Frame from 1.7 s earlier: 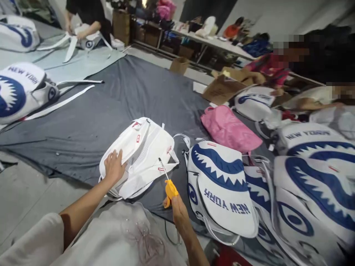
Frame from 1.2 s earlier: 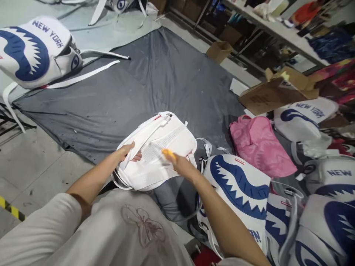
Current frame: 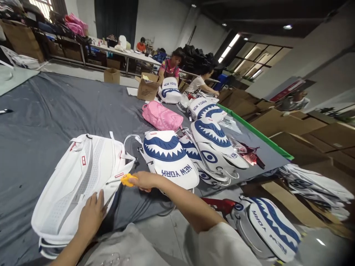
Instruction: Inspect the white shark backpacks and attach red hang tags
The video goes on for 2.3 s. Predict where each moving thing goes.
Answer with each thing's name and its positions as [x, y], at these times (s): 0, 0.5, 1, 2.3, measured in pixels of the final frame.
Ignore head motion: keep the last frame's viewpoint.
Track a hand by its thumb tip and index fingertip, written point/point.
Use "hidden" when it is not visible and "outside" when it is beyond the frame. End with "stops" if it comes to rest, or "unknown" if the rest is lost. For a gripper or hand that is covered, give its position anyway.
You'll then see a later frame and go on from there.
white shark backpack: [80, 188] [91, 182] hidden [95, 173]
orange air blow gun: [129, 180] [135, 181] [133, 218] [124, 215]
left hand: [100, 204]/[101, 191] [104, 193]/[103, 189] unknown
right hand: [131, 168]/[134, 171] [138, 173]/[139, 175] [137, 216]/[136, 215] [121, 223]/[125, 221]

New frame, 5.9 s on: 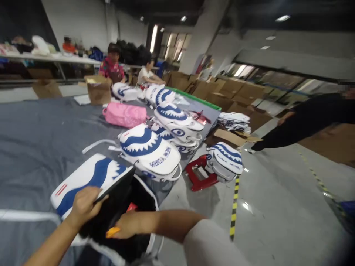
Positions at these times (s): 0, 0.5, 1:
white shark backpack: [103, 203] [92, 198] [97, 193]
left hand: [106, 189]/[110, 186] [101, 187]/[100, 190] [97, 176]/[96, 176]

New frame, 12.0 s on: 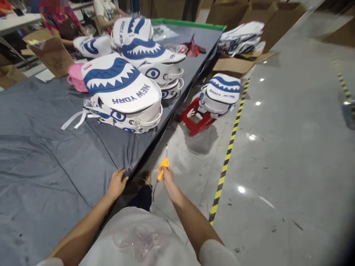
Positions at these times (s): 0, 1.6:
left hand: [127, 179]/[128, 173] [258, 35]/[259, 36]

